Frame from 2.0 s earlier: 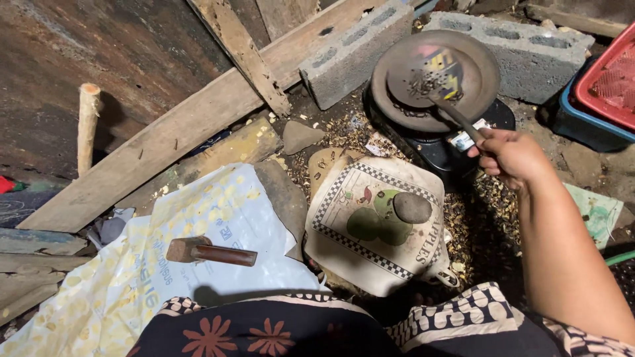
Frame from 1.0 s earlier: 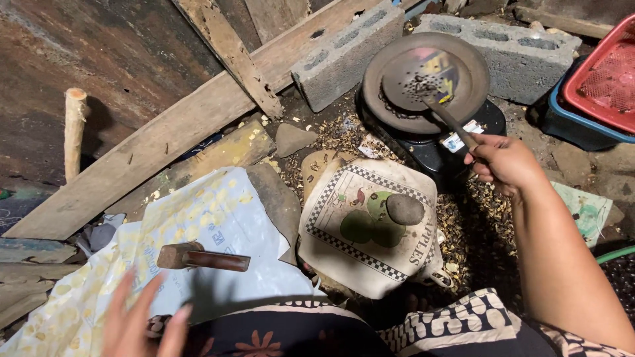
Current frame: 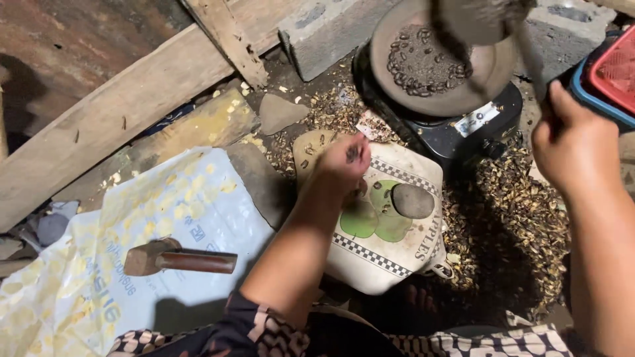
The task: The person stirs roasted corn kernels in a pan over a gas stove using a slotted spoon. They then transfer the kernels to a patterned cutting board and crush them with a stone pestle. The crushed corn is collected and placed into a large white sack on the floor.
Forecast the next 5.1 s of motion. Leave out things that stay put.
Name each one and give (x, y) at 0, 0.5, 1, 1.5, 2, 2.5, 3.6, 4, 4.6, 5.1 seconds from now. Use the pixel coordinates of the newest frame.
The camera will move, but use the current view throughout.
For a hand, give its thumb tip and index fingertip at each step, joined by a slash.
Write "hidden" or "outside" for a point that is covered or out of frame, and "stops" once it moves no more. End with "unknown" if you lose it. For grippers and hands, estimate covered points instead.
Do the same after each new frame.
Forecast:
slotted metal spoon with wooden handle: (514, 25) (455, 92) (468, 47) (449, 85) stops
round grey stone: (413, 201) (413, 201) (413, 201) (413, 201) (393, 195) (374, 194) (359, 201) (351, 191) (355, 183) (359, 199)
left hand: (368, 151)/(361, 143) (349, 208)/(367, 185) (354, 210)/(358, 203) (355, 210)/(351, 205) (354, 211)/(348, 205) (353, 213)/(351, 196) (347, 210)/(342, 201) (337, 212)/(333, 202) (340, 210)/(333, 208) (338, 205)/(337, 202)
right hand: (547, 122)/(554, 84) (486, 135)/(483, 125) (492, 154)/(496, 116) (433, 186)/(426, 182) (388, 210)/(394, 184) (373, 209)/(376, 190) (357, 217)/(358, 192) (348, 203)/(351, 180) (353, 195)/(356, 174) (363, 218)/(359, 195)

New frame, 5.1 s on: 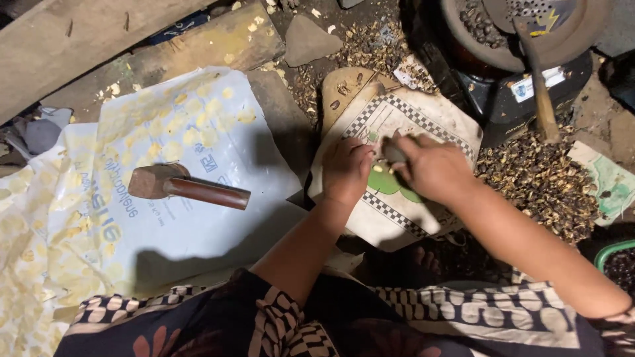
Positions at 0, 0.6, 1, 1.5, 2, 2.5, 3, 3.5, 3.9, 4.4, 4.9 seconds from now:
round grey stone: (395, 151) (384, 141) (389, 150) (386, 148) (377, 138) (419, 139) (428, 154) (421, 154) (442, 149) stops
left hand: (370, 154)/(369, 151) (363, 160)/(361, 150) (366, 159)/(364, 151) (366, 158)/(362, 149) (374, 173)/(351, 135) (372, 165)/(360, 140) (415, 109)/(408, 116) (374, 100)/(372, 91) (351, 155)/(351, 149) (369, 160)/(370, 157) (367, 142)/(377, 136)
right hand: (398, 171)/(397, 146) (382, 158)/(388, 128) (393, 171)/(394, 145) (389, 165)/(391, 141) (377, 151)/(379, 126) (419, 160)/(417, 128) (457, 156)/(455, 147) (422, 177)/(428, 137) (400, 179)/(402, 174) (391, 166)/(394, 159) (390, 167)/(386, 150)

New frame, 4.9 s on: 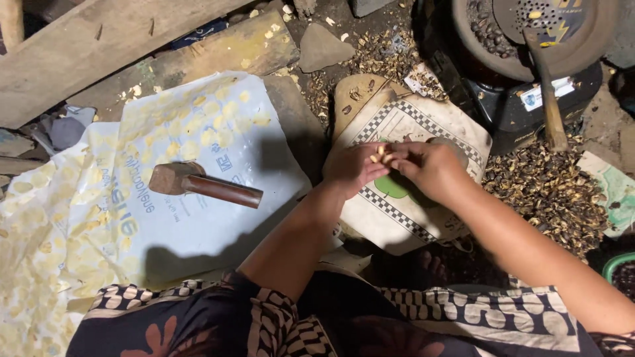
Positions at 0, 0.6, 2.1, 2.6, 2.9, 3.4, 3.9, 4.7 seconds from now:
square-headed hammer: (204, 185) (204, 185) (277, 128) (270, 129) (254, 134) (238, 115) (243, 158) (236, 156)
left hand: (375, 148)/(385, 142) (162, 58)/(185, 42) (211, 160)/(204, 153) (226, 154)/(220, 149) (199, 175)/(197, 171) (212, 162)/(195, 147) (193, 175)/(191, 173) (191, 205)/(188, 197)
right hand: (397, 171)/(394, 155) (311, 174)/(299, 159) (259, 144)/(278, 140) (251, 138)/(263, 152) (236, 155)/(263, 151) (223, 139)/(240, 134) (227, 175)/(245, 156) (224, 167)/(240, 156)

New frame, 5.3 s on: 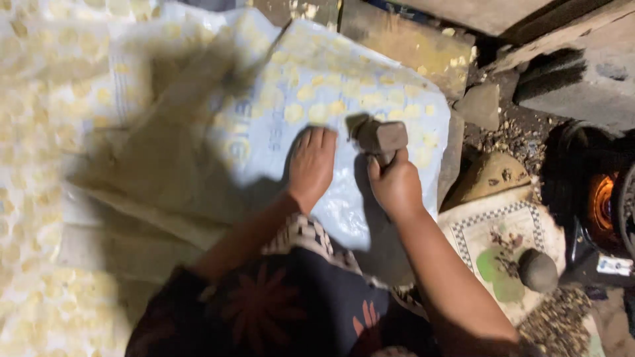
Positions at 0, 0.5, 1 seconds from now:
left hand: (339, 151)/(339, 145) (331, 154)/(331, 152) (338, 139)/(335, 107)

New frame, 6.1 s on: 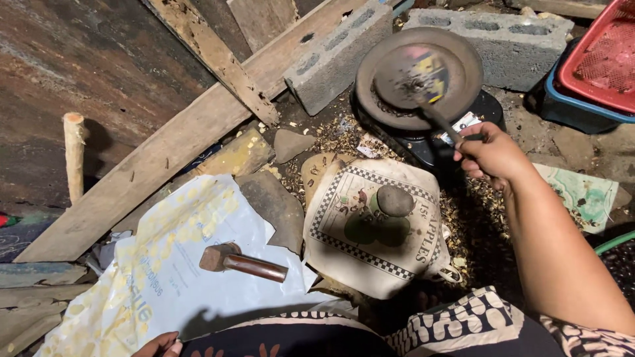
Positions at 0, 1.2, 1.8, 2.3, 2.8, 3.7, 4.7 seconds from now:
slotted metal spoon with wooden handle: (425, 102) (419, 89) (442, 51) (404, 101) (421, 97) (359, 128) (359, 128)
round grey stone: (395, 200) (395, 200) (395, 200) (395, 200) (395, 200) (391, 206) (351, 216)
left hand: (180, 345)/(179, 334) (347, 114)/(358, 116) (353, 133)/(366, 131) (341, 203)/(346, 200) (348, 218)/(349, 212) (352, 222)/(349, 211) (337, 219)/(334, 208)
right hand: (459, 148)/(464, 136) (466, 144)/(474, 131) (499, 122)/(505, 98) (448, 138)/(453, 129) (475, 132)/(476, 126) (381, 223)/(387, 194) (350, 228)/(349, 206)

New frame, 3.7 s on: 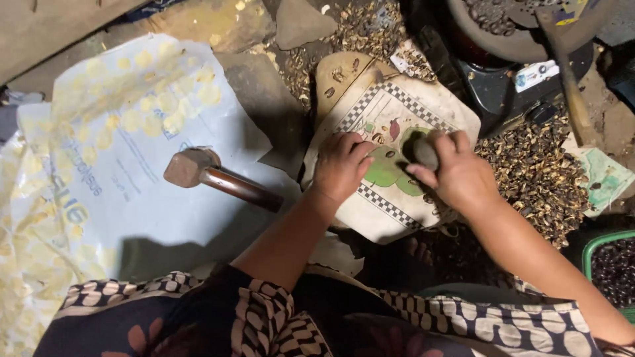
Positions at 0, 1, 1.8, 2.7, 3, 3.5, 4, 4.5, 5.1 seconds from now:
round grey stone: (425, 153) (375, 153) (370, 141) (370, 117) (376, 139) (376, 129) (373, 125) (383, 131) (373, 129)
left hand: (370, 160)/(372, 147) (354, 152)/(356, 138) (348, 145)/(352, 132) (347, 143)/(347, 134) (359, 143)/(354, 135) (346, 149)/(352, 138) (350, 137)/(347, 121) (357, 150)/(352, 121) (350, 151)/(348, 145)
right hand: (412, 172)/(428, 138) (374, 170)/(378, 141) (367, 159)/(372, 131) (371, 137)/(380, 114) (376, 159)/(375, 131) (372, 146)/(382, 119) (373, 142)/(381, 118) (382, 148)/(390, 125) (367, 148)/(380, 126)

